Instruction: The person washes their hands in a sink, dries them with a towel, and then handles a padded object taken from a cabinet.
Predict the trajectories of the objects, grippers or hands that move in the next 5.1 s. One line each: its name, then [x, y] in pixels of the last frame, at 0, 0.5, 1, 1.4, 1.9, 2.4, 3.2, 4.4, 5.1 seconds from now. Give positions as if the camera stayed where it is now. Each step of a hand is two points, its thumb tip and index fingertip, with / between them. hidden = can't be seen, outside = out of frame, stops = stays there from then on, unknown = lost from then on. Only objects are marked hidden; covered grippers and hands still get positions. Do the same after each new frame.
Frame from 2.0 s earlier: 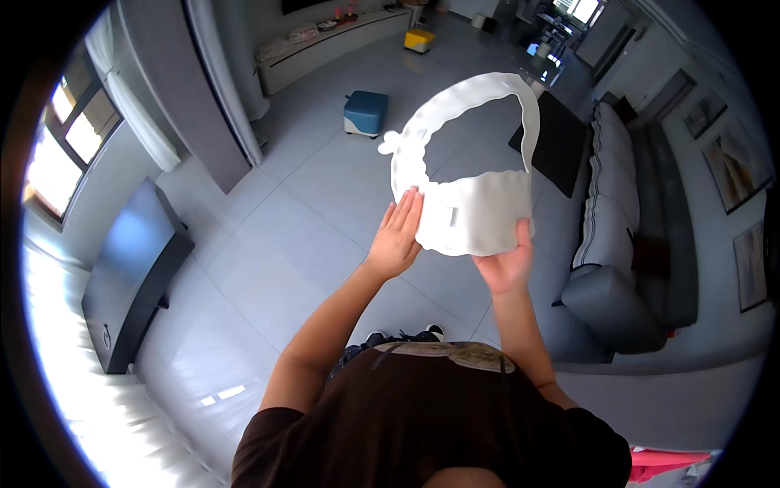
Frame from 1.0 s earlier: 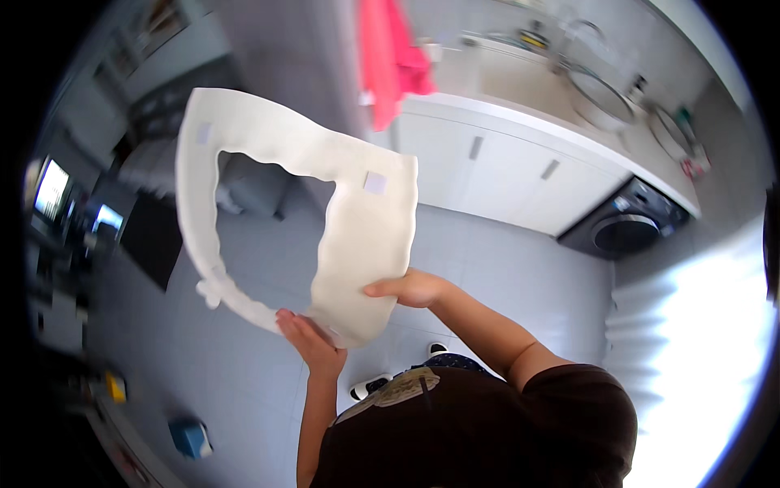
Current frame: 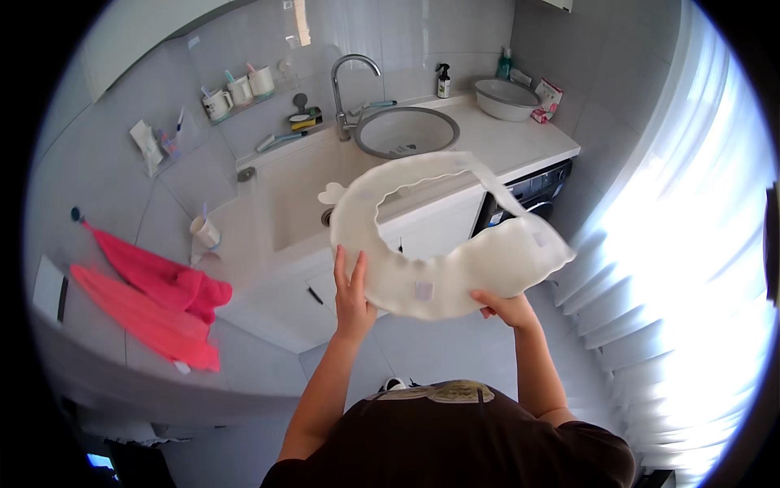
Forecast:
white padded toilet seat cover: [439, 242] [532, 153] [508, 133] stops
left hand: [371, 277]/[361, 248] [384, 171]/[375, 157] [380, 123]/[389, 123] unknown
right hand: [475, 285]/[475, 283] [522, 176]/[522, 178] [511, 154]/[511, 156] [477, 132]/[467, 131] [416, 133]/[413, 137] [374, 136]/[366, 142] [369, 123]/[370, 132] [404, 140]/[403, 144] [360, 135]/[357, 145]

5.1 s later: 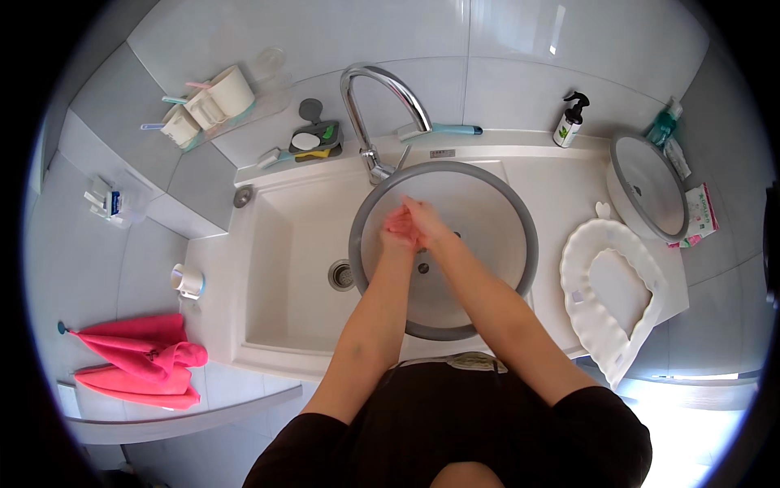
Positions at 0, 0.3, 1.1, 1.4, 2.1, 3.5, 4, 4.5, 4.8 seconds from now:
hot pink towel: [140, 345] [140, 345] [140, 345] [140, 345] [140, 345] [140, 345] [156, 337] [153, 337] [150, 347]
left hand: [398, 209]/[410, 203] [413, 190]/[429, 187] [417, 201]/[438, 202] [419, 214]/[437, 213] [485, 263]/[463, 181] [183, 337]/[177, 331] [160, 374]/[166, 351] [152, 373]/[158, 359] [141, 375]/[146, 357]
right hand: [411, 196]/[400, 212] [404, 210]/[405, 200] [431, 213]/[437, 220] [437, 233]/[441, 236] [493, 242]/[508, 187] [188, 326]/[178, 311] [170, 371]/[166, 371] [161, 373]/[158, 367] [148, 369]/[147, 363]

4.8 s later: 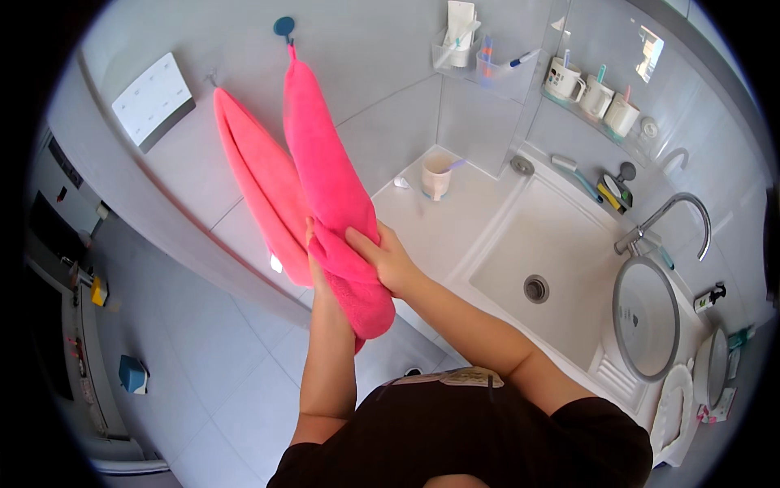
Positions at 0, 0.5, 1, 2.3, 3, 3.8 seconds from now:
hot pink towel: [335, 195] [331, 186] [326, 185] [328, 174] stops
small white toothpaste tube: [403, 187] [403, 187] [403, 187] [470, 76] [513, 58] hidden
left hand: [304, 216]/[334, 202] [315, 225]/[330, 216] [347, 236]/[305, 215] [371, 241]/[370, 232] [416, 250]/[415, 241] [630, 405]/[642, 393]
right hand: [354, 222]/[340, 212] [355, 220]/[342, 223] [430, 189]/[440, 183] [464, 109]/[477, 95] [509, 144]/[525, 122] [647, 425]/[643, 419]

